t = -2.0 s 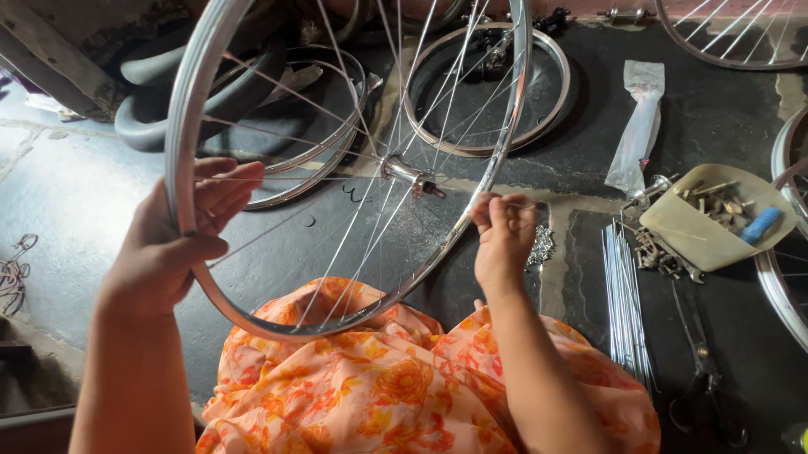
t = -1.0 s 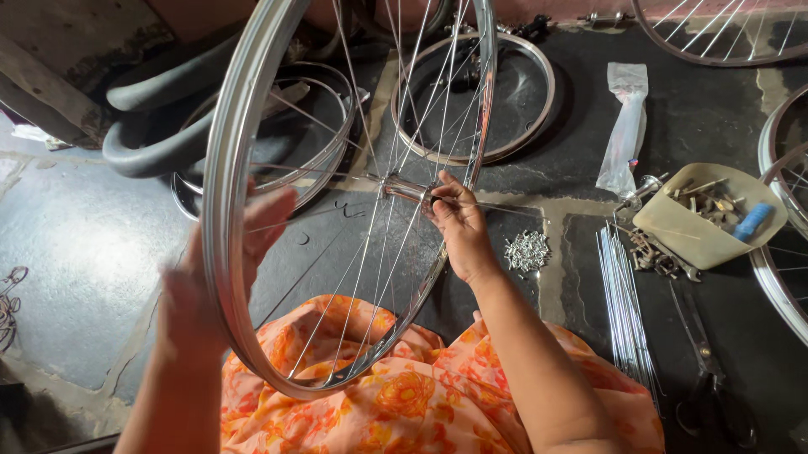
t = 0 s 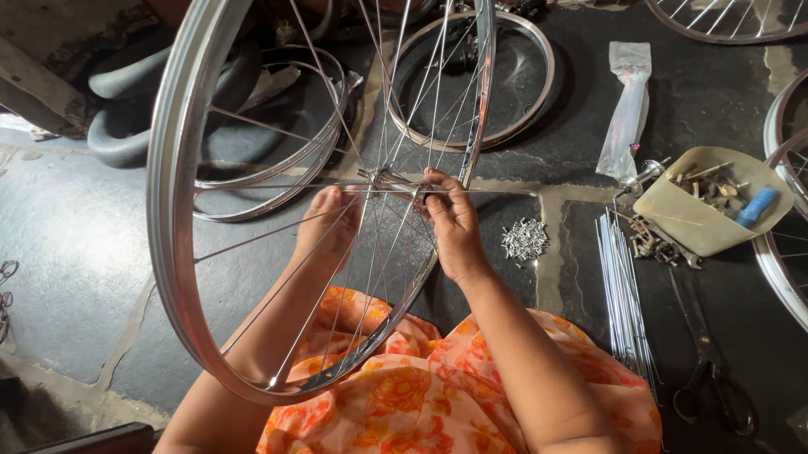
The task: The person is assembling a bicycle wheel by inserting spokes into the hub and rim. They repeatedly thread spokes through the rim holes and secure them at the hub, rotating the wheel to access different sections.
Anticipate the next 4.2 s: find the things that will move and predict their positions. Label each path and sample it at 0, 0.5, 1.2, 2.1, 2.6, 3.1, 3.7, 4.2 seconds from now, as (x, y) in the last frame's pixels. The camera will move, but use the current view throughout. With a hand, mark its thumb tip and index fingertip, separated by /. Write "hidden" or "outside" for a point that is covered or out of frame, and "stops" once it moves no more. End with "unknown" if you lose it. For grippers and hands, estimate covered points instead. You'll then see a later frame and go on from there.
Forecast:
silver spoked bicycle wheel: (385, 183) (385, 182) (391, 181) (381, 183) (385, 181) (376, 186) (367, 188) (365, 191)
thin metal spoke: (322, 188) (292, 218) (306, 220) (301, 225) hidden hidden hidden hidden
left hand: (332, 192)/(339, 191) (224, 197)/(227, 198) (224, 253)/(217, 247) (268, 237)/(225, 200) (292, 258)/(192, 194) (262, 207)/(257, 196) (249, 254)/(248, 217) (281, 345)/(275, 312)
right hand: (429, 198)/(427, 179) (430, 197)/(434, 183) (437, 193)/(441, 188) (432, 202)/(438, 196) (441, 191)/(448, 188) (427, 202)/(433, 196) (420, 200)/(425, 194) (419, 201)/(422, 185)

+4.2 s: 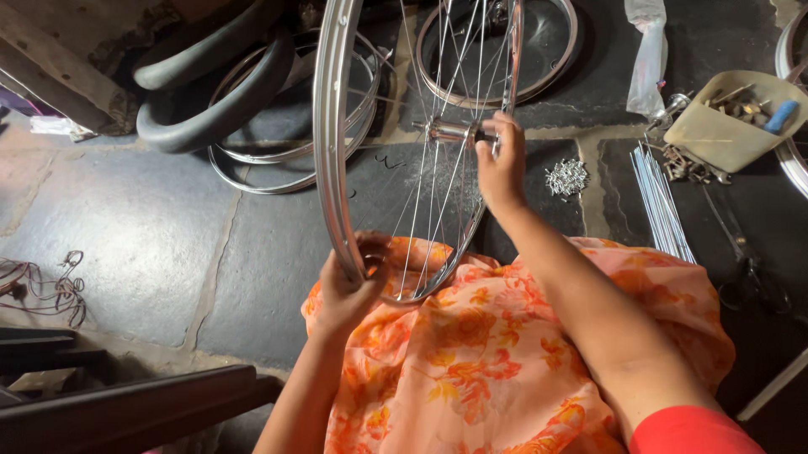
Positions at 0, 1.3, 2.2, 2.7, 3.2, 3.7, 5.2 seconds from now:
silver spoked bicycle wheel: (442, 130) (453, 135) (445, 126) (455, 119) (457, 117) (473, 89) (451, 141)
left hand: (383, 266)/(375, 238) (393, 204)/(376, 158) (429, 206)/(417, 153) (445, 205)/(439, 150) (396, 186)/(413, 140) (374, 152)/(383, 101) (531, 212)/(521, 191)
right hand: (479, 142)/(485, 125) (405, 188)/(395, 166) (427, 169)/(427, 139) (434, 165)/(439, 128) (573, 184)/(575, 175) (550, 199)/(554, 184) (505, 295)/(500, 295)

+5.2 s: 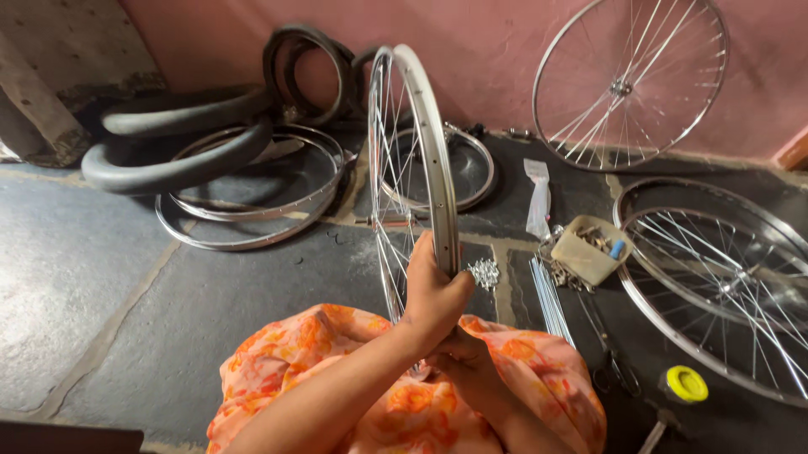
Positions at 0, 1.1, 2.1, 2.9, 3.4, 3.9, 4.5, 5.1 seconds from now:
silver spoked bicycle wheel: (404, 217) (395, 213) (390, 214) (391, 213) (390, 216) (385, 215) stops
left hand: (459, 273)/(453, 255) (433, 238)/(439, 233) (441, 243)/(445, 237) (438, 240)/(441, 233) (427, 237)/(440, 228) (424, 240)/(431, 234) (421, 243)/(429, 232) (427, 231)/(442, 228)
right hand: (431, 359)/(427, 358) (486, 298)/(480, 285) (448, 247)/(437, 226) (446, 256)/(436, 234) (452, 242)/(447, 217) (427, 249)/(423, 232) (430, 253)/(424, 233) (434, 253)/(428, 237)

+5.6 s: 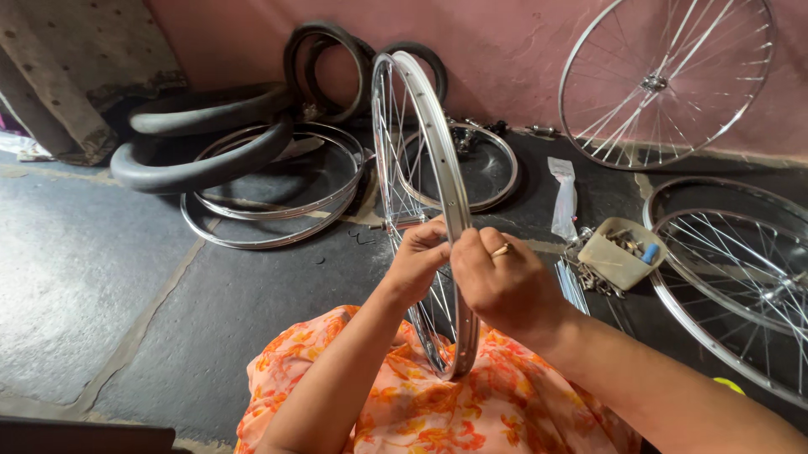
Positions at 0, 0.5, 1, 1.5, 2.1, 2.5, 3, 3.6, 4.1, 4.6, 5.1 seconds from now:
silver spoked bicycle wheel: (417, 218) (416, 219) (414, 218) (402, 187) (400, 189) (413, 189) (408, 179) (413, 187) (423, 190) (423, 185) (411, 186)
left hand: (457, 247)/(459, 243) (457, 246)/(470, 237) (457, 239)/(472, 234) (451, 237)/(425, 190) (337, 156)/(347, 120) (350, 153)/(363, 120) (345, 155)/(354, 127) (348, 171)/(359, 145) (343, 218)/(348, 195) (372, 283)/(346, 253) (409, 170)/(420, 153)
right hand: (466, 256)/(464, 243) (470, 258)/(476, 258) (469, 258)/(467, 247) (428, 332)/(452, 285) (411, 294)/(407, 272) (402, 260)/(397, 231) (427, 181)/(422, 176) (432, 155)/(428, 160) (442, 156)/(439, 147) (428, 165)/(425, 163) (406, 187)/(400, 181)

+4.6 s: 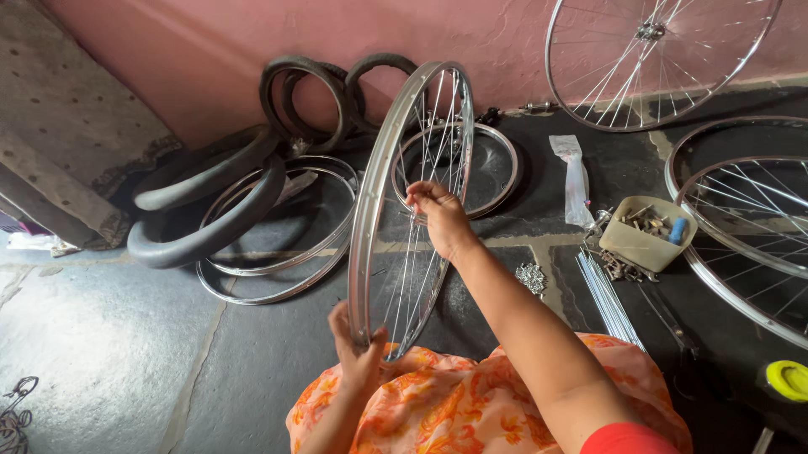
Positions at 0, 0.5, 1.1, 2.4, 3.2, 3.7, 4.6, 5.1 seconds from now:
silver spoked bicycle wheel: (414, 217) (397, 232) (428, 224) (436, 235) (443, 239) (437, 242) stops
left hand: (384, 328)/(353, 302) (386, 226)/(396, 203) (391, 279)/(413, 239) (505, 238)/(494, 213) (499, 265)/(510, 270) (490, 258)/(496, 259) (490, 251)/(498, 241) (492, 250)/(497, 247)
right hand: (414, 195)/(411, 194) (396, 226)/(388, 222) (516, 300)/(514, 294) (499, 369)/(497, 363) (513, 388)/(510, 384) (572, 321)/(565, 309) (500, 246)/(500, 237) (502, 253)/(495, 243)

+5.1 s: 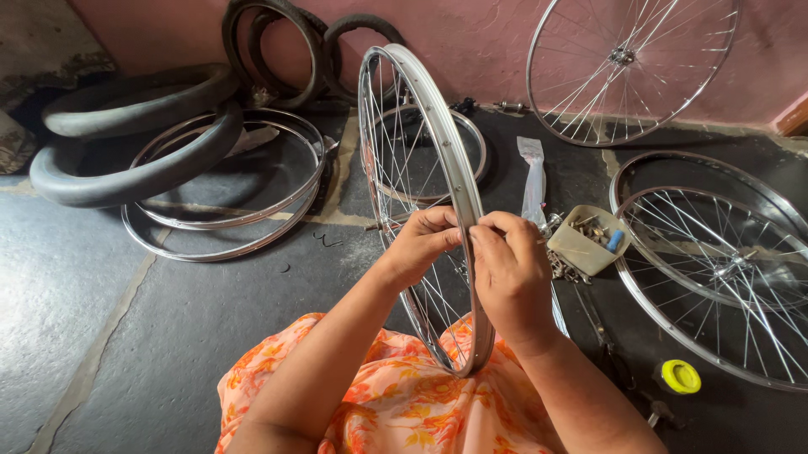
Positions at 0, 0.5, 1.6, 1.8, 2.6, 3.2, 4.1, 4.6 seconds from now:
left hand: (463, 234)/(467, 232) (462, 244)/(462, 243) (450, 236)/(465, 227) (457, 237)/(470, 230) (438, 250)/(453, 245) (452, 240)/(464, 235) (459, 232)/(466, 238) (469, 250)/(472, 256)
right hand: (478, 237)/(474, 226) (477, 256)/(467, 240) (492, 238)/(497, 208) (450, 206)/(442, 191) (416, 196)/(414, 185) (421, 194)/(420, 181) (482, 228)/(473, 214) (489, 245)/(481, 233)

